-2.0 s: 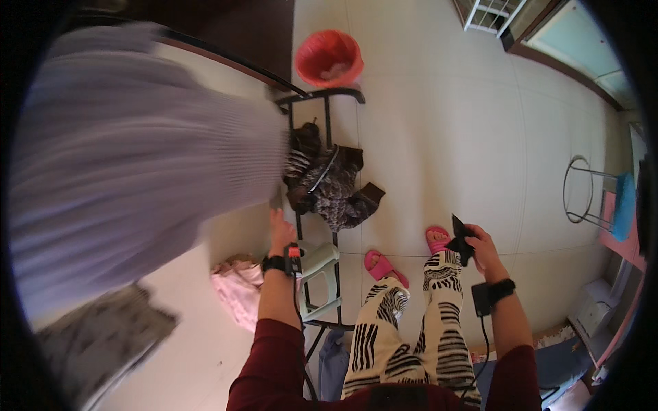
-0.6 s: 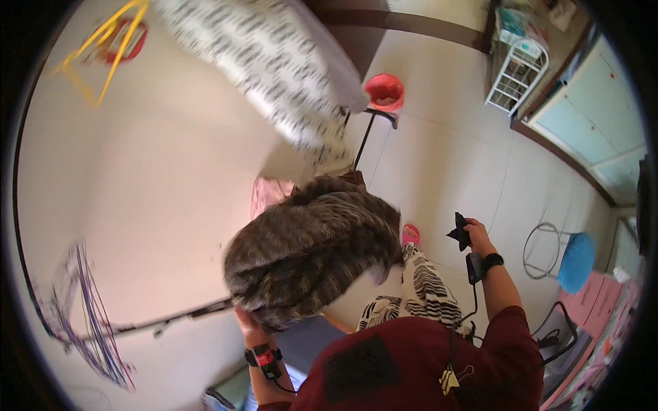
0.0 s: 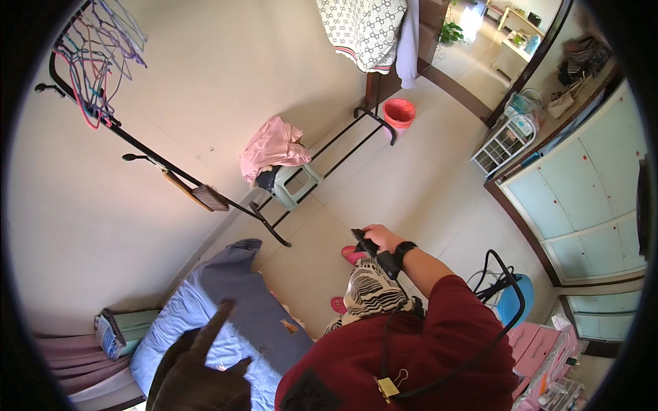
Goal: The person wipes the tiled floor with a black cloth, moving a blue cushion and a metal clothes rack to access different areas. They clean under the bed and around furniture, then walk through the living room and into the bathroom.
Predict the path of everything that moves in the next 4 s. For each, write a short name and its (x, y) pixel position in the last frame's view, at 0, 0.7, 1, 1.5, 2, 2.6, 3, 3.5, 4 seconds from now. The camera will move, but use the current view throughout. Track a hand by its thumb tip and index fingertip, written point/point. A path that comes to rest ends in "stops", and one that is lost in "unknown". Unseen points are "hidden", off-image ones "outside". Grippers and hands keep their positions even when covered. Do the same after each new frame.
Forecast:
small black cloth: (363, 241) (407, 242) (374, 223) (285, 243) (235, 253) (233, 256) (247, 253) (244, 252) (242, 231)
dark brown patterned sweater: (200, 375) outside stops
blue bedsheet: (231, 313) (231, 313) (231, 313) (231, 313) (231, 313) (204, 311) (211, 320) (206, 314) (213, 321)
left hand: (148, 357)/(149, 339) outside outside (115, 379)/(114, 373) (152, 304)/(154, 299) (181, 319)/(173, 320) (206, 271)/(200, 269) (230, 259)/(231, 256) (224, 272)/(227, 270)
right hand: (362, 236)/(357, 232) (406, 233)/(398, 233) (371, 218)/(364, 221) (280, 239)/(275, 241) (230, 249)/(230, 247) (233, 251)/(227, 257) (247, 255)/(250, 258) (244, 255)/(243, 259) (243, 231)/(240, 229)

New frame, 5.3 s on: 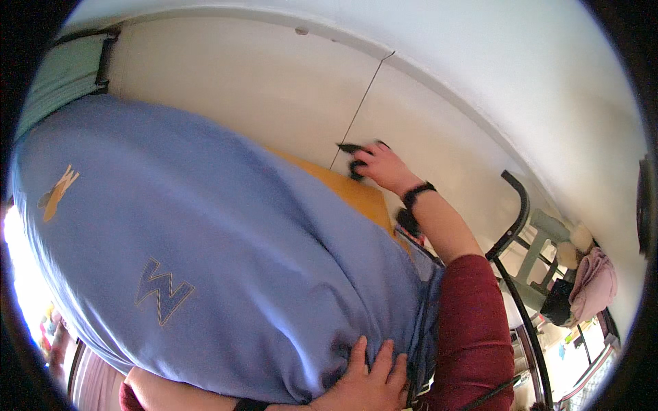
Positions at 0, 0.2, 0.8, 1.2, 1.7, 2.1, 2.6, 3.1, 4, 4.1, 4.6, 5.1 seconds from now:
small black cloth: (355, 160) (428, 175) (451, 181) (434, 113) (480, 170) (455, 191) (439, 216) (426, 202) (418, 237) (416, 240) (440, 284) (456, 279)
blue bedsheet: (216, 257) (213, 254) (222, 249) (240, 258) (267, 267) (261, 265) (315, 304) (379, 313) (400, 351) (393, 351) (349, 321) (343, 302)
left hand: (388, 405)/(400, 378) (392, 406)/(407, 379) (394, 406)/(405, 381) (388, 408)/(402, 383) (383, 410)/(400, 383) (382, 410)/(398, 385) outside/(389, 388) outside/(379, 389) (386, 379)/(395, 352) (377, 382)/(389, 353) (349, 406)/(364, 352) (362, 385)/(376, 334)
right hand: (368, 174)/(363, 171) (434, 185)/(431, 184) (455, 187)/(447, 178) (447, 128)/(434, 114) (484, 180)/(488, 167) (461, 194)/(455, 179) (443, 219)/(440, 208) (418, 221)/(419, 212) (413, 249)/(414, 238) (410, 254)/(411, 243) (432, 285)/(438, 278) (446, 275)/(452, 270)

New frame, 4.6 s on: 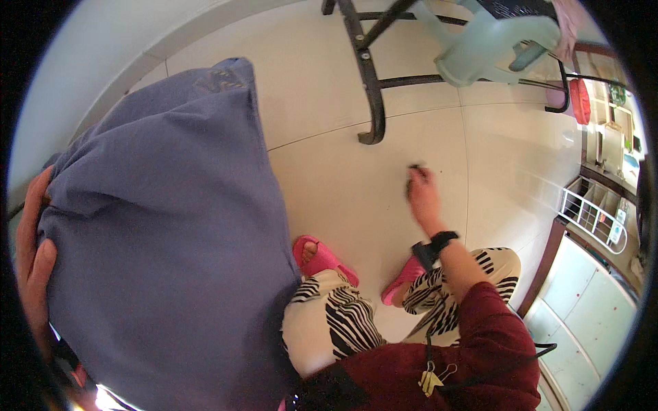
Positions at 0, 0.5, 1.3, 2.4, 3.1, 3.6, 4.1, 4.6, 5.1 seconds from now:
small black cloth: (415, 177) (438, 159) (343, 79) (364, 172) (328, 183) (300, 196) (343, 153) (362, 178) (340, 107)
blue bedsheet: (170, 247) (178, 237) (162, 250) (160, 277) (149, 256) (163, 250) (167, 241) (167, 247) (168, 231)
left hand: (37, 231)/(39, 174) (53, 225)/(42, 163) (67, 238)/(60, 162) (72, 226)/(64, 153) (64, 233)/(57, 155) (54, 236)/(45, 163) (50, 229)/(47, 160) (54, 219)/(45, 156) (61, 243)/(55, 167)
right hand: (407, 186)/(407, 173) (421, 165)/(423, 154) (362, 117)/(348, 96) (369, 172)/(356, 154) (340, 185)/(320, 179) (313, 202)/(310, 199) (347, 182)/(344, 167) (371, 195)/(371, 182) (356, 121)/(344, 109)

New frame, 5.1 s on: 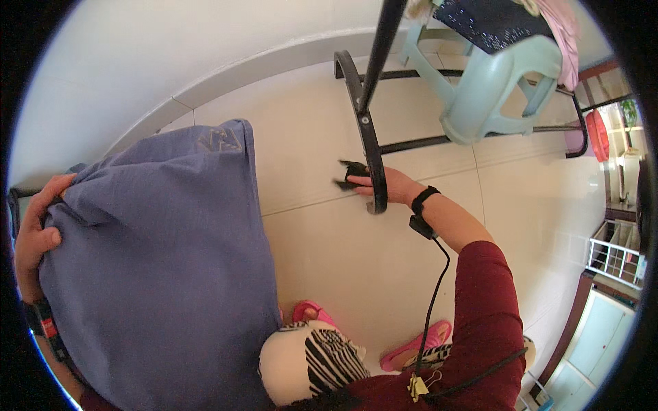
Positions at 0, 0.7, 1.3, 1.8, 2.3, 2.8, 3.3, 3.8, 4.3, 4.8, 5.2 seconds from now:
small black cloth: (354, 175) (481, 192) (412, 236) (352, 196) (441, 218) (350, 65) (358, 66) (380, 105) (408, 121) (517, 85) (501, 66)
blue bedsheet: (159, 267) (162, 270) (157, 289) (151, 291) (150, 302) (141, 280) (139, 276) (142, 290) (149, 299) (136, 292) (122, 338)
pale green plastic stool: (493, 90) (493, 90) (493, 90) (493, 90) (493, 90) (493, 90) (493, 90) (493, 90) (493, 90) (501, 93) (512, 95)
left hand: (64, 239)/(75, 178) (65, 233)/(73, 172) (68, 222)/(81, 167) (68, 225)/(81, 166) (75, 229)/(82, 171) (76, 241)/(86, 182) (77, 242)/(86, 181) (70, 236)/(82, 176) (74, 239)/(83, 176) (43, 259)/(57, 191) (577, 209)/(592, 108)
right hand: (369, 189)/(358, 177) (461, 205)/(465, 192) (414, 249)/(410, 237) (348, 214)/(352, 196) (439, 221)/(441, 206) (365, 70)/(350, 62) (380, 79)/(359, 72) (407, 119)/(381, 116) (423, 136)/(406, 131) (532, 65)/(522, 70) (521, 53)/(508, 53)

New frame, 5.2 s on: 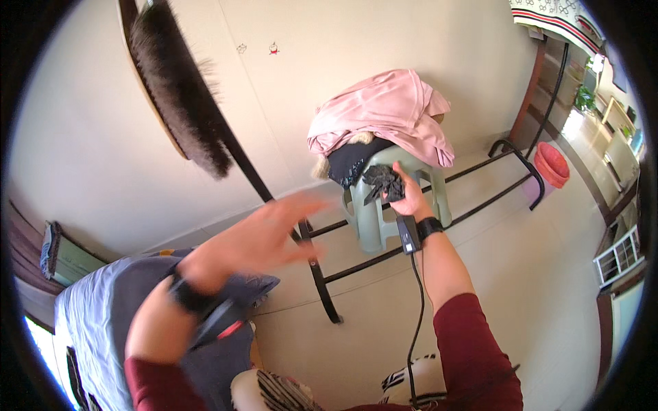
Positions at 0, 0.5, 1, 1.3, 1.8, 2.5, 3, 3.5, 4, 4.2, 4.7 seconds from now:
small black cloth: (383, 183) (384, 197) (433, 191) (533, 285) (496, 379) (453, 284) (397, 233) (349, 259) (336, 292) (298, 293) (355, 291)
pale green plastic stool: (391, 200) (406, 188) (446, 188) (562, 276) (524, 305) stops
pile of pink and black clothes: (380, 118) (381, 122) (435, 106) (564, 193) (569, 318) (575, 315) stops
black metal clothes rack: (411, 231) (411, 231) (411, 231) (411, 231) (411, 231) (411, 231) (411, 231) (340, 217) (327, 221) (339, 220) (326, 227)
left hand: (313, 250)/(323, 203) (353, 143)/(358, 120) (389, 98)/(396, 69) (540, 211)/(564, 181) (547, 345)/(555, 342) (308, 266)/(310, 254) (271, 225)/(255, 206) (285, 179)/(282, 184) (207, 191)/(212, 196) (193, 199)/(199, 204) (187, 201)/(194, 206)
right hand: (397, 164)/(387, 170) (396, 178)/(387, 186) (443, 168)/(430, 169) (549, 265)/(543, 250) (495, 373)/(498, 368) (457, 275)/(450, 273) (403, 242)/(397, 239) (362, 270)/(353, 266) (334, 301)/(328, 292) (309, 301)/(304, 294) (355, 313)/(352, 299)

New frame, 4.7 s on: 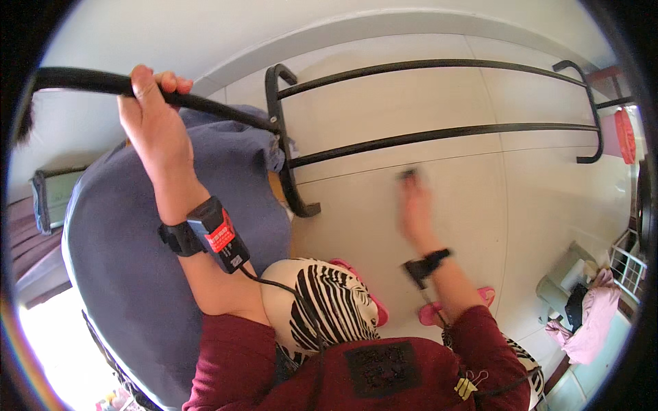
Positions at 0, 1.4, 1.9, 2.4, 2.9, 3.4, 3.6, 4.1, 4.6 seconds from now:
small black cloth: (409, 176) (478, 212) (417, 132) (275, 85) (488, 70) (582, 104) (518, 52) (268, 86) (290, 79)
black metal clothes rack: (432, 101) (447, 105) (444, 104) (434, 110) (450, 120) (461, 126) (427, 127) (412, 134) (410, 132)
left hand: (141, 70)/(159, 72) (162, 72)/(182, 79) (162, 67)/(179, 76) (158, 84)/(175, 89) (138, 115)/(157, 118) (132, 116)/(153, 111) (136, 101)/(153, 114) (148, 79)/(169, 111) (153, 70)/(184, 105)
right hand: (405, 206)/(405, 186) (469, 215)/(474, 200) (427, 152)/(422, 137) (291, 104)/(282, 100) (496, 80)/(488, 71) (581, 97)/(581, 95) (520, 52)/(516, 39) (275, 84)/(271, 83) (283, 76)/(281, 80)

